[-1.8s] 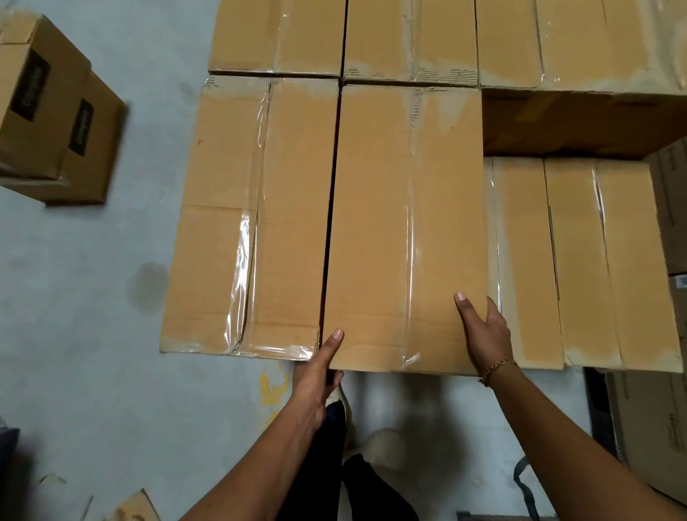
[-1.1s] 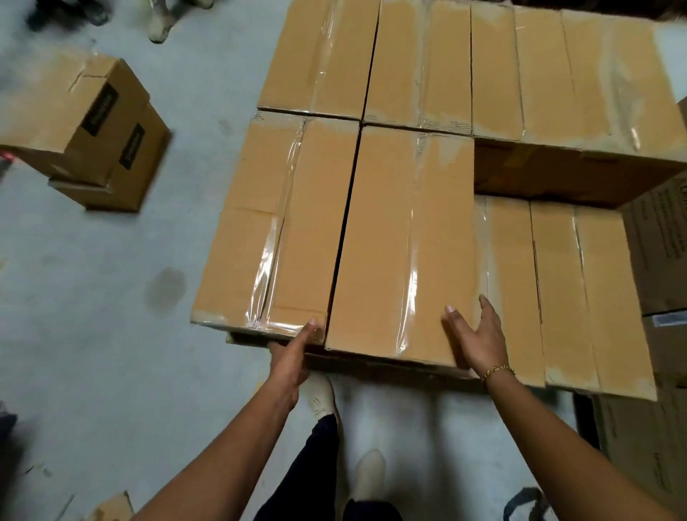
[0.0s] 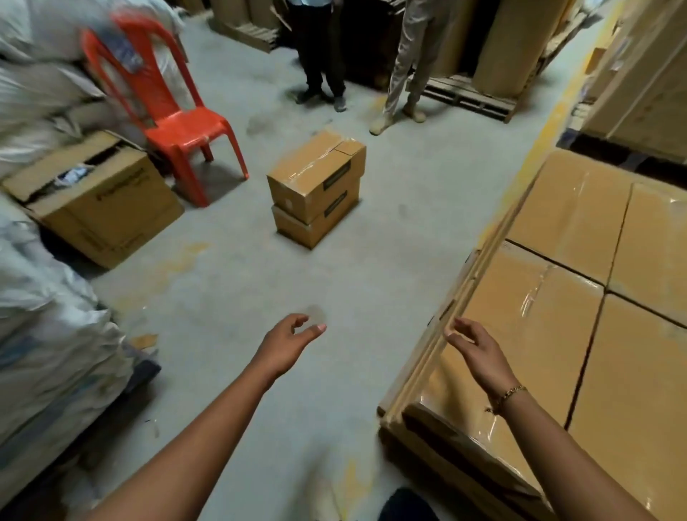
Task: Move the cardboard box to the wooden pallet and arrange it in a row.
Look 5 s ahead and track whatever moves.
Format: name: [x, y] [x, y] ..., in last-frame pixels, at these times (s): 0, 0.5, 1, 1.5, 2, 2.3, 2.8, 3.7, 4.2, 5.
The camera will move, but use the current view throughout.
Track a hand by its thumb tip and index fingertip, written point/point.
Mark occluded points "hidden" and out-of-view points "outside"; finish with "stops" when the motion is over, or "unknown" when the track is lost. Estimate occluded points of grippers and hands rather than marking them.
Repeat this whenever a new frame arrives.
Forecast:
taped cardboard box with slit top: [317, 174] [317, 174] [317, 174] [317, 174] [321, 174] [322, 168] [357, 156] [441, 189] [505, 306] outside
left hand: [322, 323]/[309, 316] [274, 214]/[267, 218] [279, 154]/[274, 161] [283, 148]/[278, 153] [293, 165]/[290, 164] [296, 152]/[293, 152] [317, 118]/[320, 128] [382, 133]/[399, 137] [446, 213]/[481, 217] outside
right hand: [446, 333]/[452, 320] [365, 223]/[373, 221] [329, 163]/[336, 167] [309, 165]/[318, 173] [312, 178]/[322, 185] [320, 159]/[330, 171] [340, 150]/[357, 159] [376, 180]/[401, 200] [425, 312]/[449, 336] outside

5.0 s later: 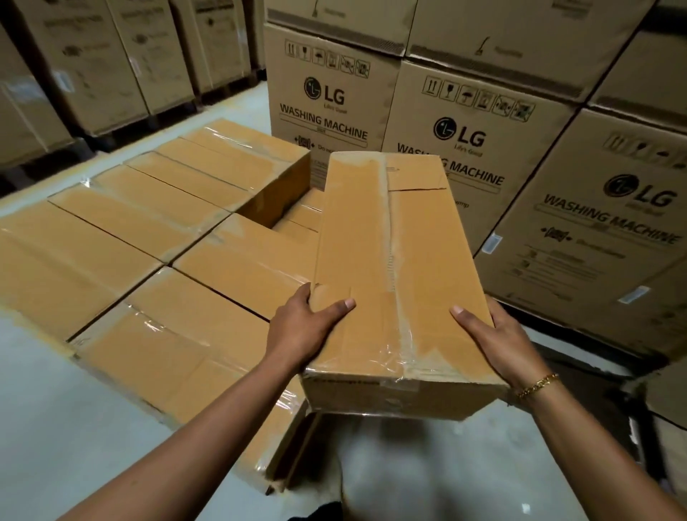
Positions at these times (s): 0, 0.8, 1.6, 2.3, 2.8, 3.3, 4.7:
taped cardboard box with slit top: [395, 274] [390, 186] [350, 212] [350, 248] [348, 249] [332, 243] [318, 239]
left hand: [353, 295]/[327, 287] [390, 193]/[366, 200] [372, 211]/[346, 229] [388, 263]/[373, 275] [394, 263]/[394, 301] [376, 257]/[373, 299] [363, 260]/[364, 274]
right hand: [456, 306]/[458, 294] [443, 176]/[438, 174] [395, 190]/[386, 192] [401, 229]/[392, 224] [396, 223]/[389, 230] [379, 215]/[373, 224] [365, 221]/[363, 220]

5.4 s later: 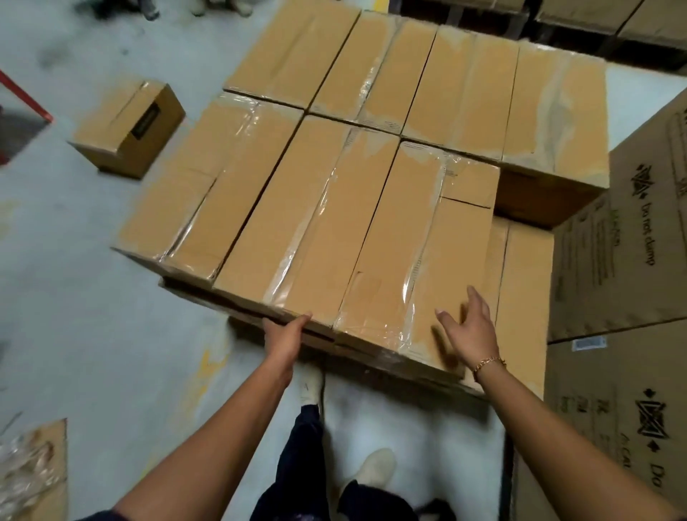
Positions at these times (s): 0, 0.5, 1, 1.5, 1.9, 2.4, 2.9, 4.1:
taped orange-brown cardboard box: [129, 127] [129, 127] [129, 127] [129, 127] [129, 127] [129, 127] [129, 127] [76, 41]
left hand: [309, 312]/[264, 318] [161, 287]/[131, 274] outside outside outside outside [31, 79]/[35, 87] [7, 7]/[22, 18]
right hand: [438, 309]/[469, 287] [299, 277]/[322, 245] [68, 222]/[94, 196] outside/[15, 101] outside [4, 58]/[23, 64] [75, 89]/[93, 98] [28, 23]/[55, 42]

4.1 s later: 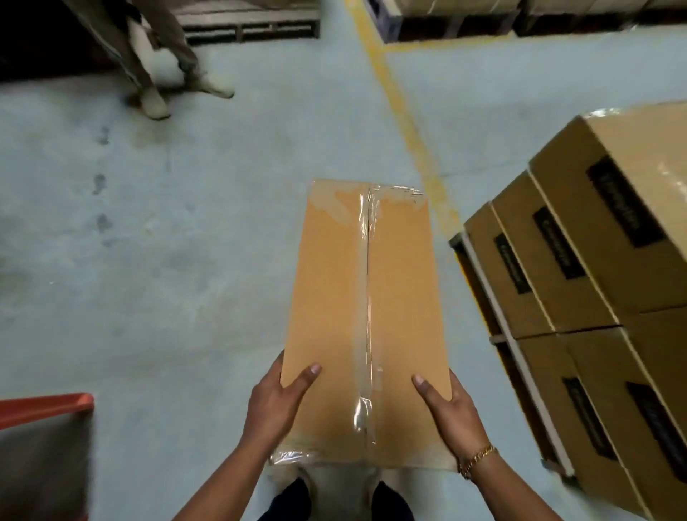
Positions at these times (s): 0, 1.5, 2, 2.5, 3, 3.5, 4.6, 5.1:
taped orange-brown cardboard box: [367, 320] outside outside outside outside outside outside outside
left hand: [315, 362]/[303, 350] outside outside outside outside outside outside outside
right hand: [417, 375]/[427, 364] outside outside outside outside outside outside outside

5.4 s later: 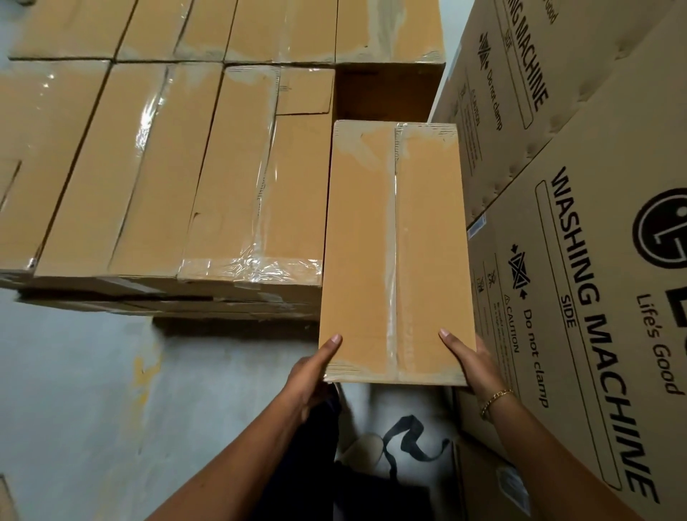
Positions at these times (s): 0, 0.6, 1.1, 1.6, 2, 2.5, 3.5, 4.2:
taped orange-brown cardboard box: [397, 249] [395, 203] [394, 187] [396, 187] [395, 187] [394, 179] stops
left hand: [343, 338]/[340, 357] [343, 278]/[339, 299] [342, 267]/[326, 293] [341, 302]/[302, 248] [338, 304]/[301, 248] [335, 292]/[313, 246] [334, 285]/[315, 252] [308, 299]/[286, 258]
right hand: [444, 328]/[459, 323] [440, 273]/[452, 284] [440, 254]/[455, 270] [425, 289]/[468, 264] [427, 320]/[462, 268] [426, 307]/[458, 260] [428, 297]/[459, 255] [427, 301]/[469, 246]

